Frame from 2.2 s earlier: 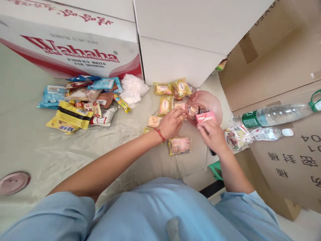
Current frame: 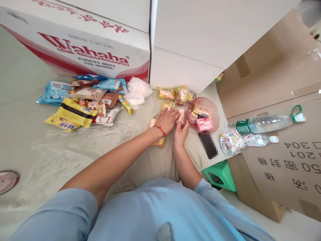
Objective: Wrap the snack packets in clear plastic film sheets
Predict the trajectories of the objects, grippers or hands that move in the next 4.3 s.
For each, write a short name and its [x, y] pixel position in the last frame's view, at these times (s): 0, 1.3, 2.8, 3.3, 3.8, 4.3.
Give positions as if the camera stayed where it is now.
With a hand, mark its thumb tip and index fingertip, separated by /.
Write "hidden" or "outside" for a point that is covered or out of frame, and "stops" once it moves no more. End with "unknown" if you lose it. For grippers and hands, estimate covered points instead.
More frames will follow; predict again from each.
pale pink snack packet: [181, 115] [197, 114] [197, 119] stops
yellow cake packet: [168, 106] [168, 106] [197, 104] stops
peach snack packet: [152, 123] [152, 123] [152, 123] [152, 123] [166, 126] [213, 109]
left hand: [176, 119]/[182, 115] [148, 108]/[152, 105] [150, 123]/[155, 120] [146, 120]/[151, 118] stops
right hand: [180, 120]/[186, 119] [195, 120]/[194, 115] [199, 99]/[195, 99] [186, 106]/[183, 101] [169, 129]/[167, 124] [217, 107]/[215, 109]

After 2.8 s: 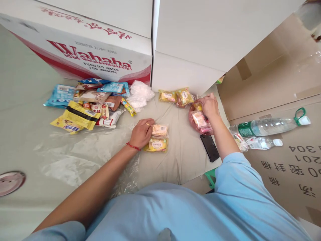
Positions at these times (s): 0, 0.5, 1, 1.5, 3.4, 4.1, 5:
peach snack packet: [160, 131] [160, 131] [166, 129] [214, 111] [208, 116] [208, 116] hidden
yellow cake packet: [184, 97] [184, 97] [184, 97] [184, 97] [210, 93] [213, 120] [209, 127]
yellow cake packet: [157, 145] [157, 145] [157, 145] [157, 145] [157, 145] [157, 145] [194, 122]
right hand: [200, 101]/[197, 102] [187, 109]/[184, 104] [170, 131]/[169, 126] [218, 110]/[216, 111] [212, 93]/[212, 96] [219, 127]/[218, 128] [196, 122]/[193, 123]

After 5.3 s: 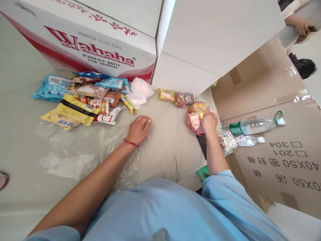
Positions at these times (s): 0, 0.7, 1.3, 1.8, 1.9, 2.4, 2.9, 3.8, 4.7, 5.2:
brown snack packet: [180, 100] [178, 105] [177, 109] [194, 112] stops
yellow cake packet: [167, 96] [167, 96] [167, 96] [167, 96] [167, 96] [167, 96] [167, 96] [222, 104] hidden hidden

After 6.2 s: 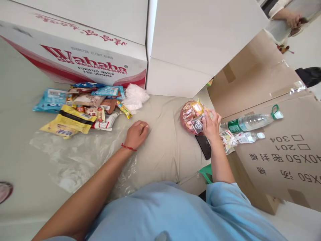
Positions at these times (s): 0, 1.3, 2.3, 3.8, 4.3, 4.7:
dark brown packet with white logo: [199, 125] [188, 112] stops
red and white snack packet: [105, 123] [105, 123] [105, 123] [109, 120] [128, 150] [124, 156]
clear plastic film sheet: [85, 161] [85, 161] [116, 162] [109, 184] stops
left hand: [147, 126]/[149, 129] [135, 119]/[140, 121] [97, 206]/[104, 202] [102, 161]/[105, 146] stops

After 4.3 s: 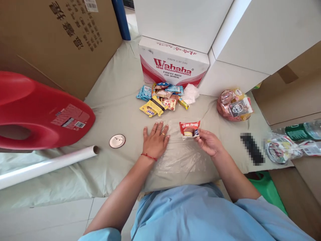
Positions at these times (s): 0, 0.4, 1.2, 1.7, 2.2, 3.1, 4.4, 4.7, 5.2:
red and white snack packet: [190, 130] [184, 135] [184, 139] [182, 136] [181, 138] [181, 138] [181, 138] [181, 137] [176, 137]
clear plastic film sheet: [180, 151] [180, 151] [180, 151] [180, 151] [180, 151] [178, 138] [186, 137] [185, 134] [180, 136]
left hand: [168, 136]/[168, 126] [168, 135]/[168, 126] [168, 135]/[168, 126] [168, 135]/[168, 126] [160, 133]/[161, 124] [158, 146]/[159, 147] [172, 134]/[173, 130] [172, 134]/[173, 129] [156, 125]/[157, 122]
right hand: [196, 131]/[196, 132] [190, 141]/[187, 132] [186, 136]/[182, 129] [183, 142]/[177, 134] [191, 162]/[185, 155] [195, 133]/[193, 135] [183, 122]/[183, 115] [182, 122]/[181, 122] [180, 144]/[171, 143]

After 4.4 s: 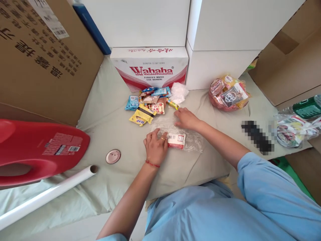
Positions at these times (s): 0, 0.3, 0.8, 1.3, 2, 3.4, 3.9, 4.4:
red and white snack packet: [176, 140] [175, 140] [170, 141] [178, 140] [172, 137] hidden hidden hidden
clear plastic film sheet: [181, 138] [177, 137] [170, 141] [185, 142] [171, 139] hidden hidden hidden
left hand: [166, 138]/[167, 133] [165, 138]/[167, 132] [147, 132]/[149, 129] [174, 140]/[176, 140] [179, 150]/[183, 147] [165, 142]/[168, 142] [164, 142]/[167, 142] [159, 141]/[161, 139]
right hand: [176, 122]/[175, 115] [174, 124]/[173, 123] [174, 148]/[166, 148] [176, 152]/[172, 152] [175, 135]/[174, 135] unknown

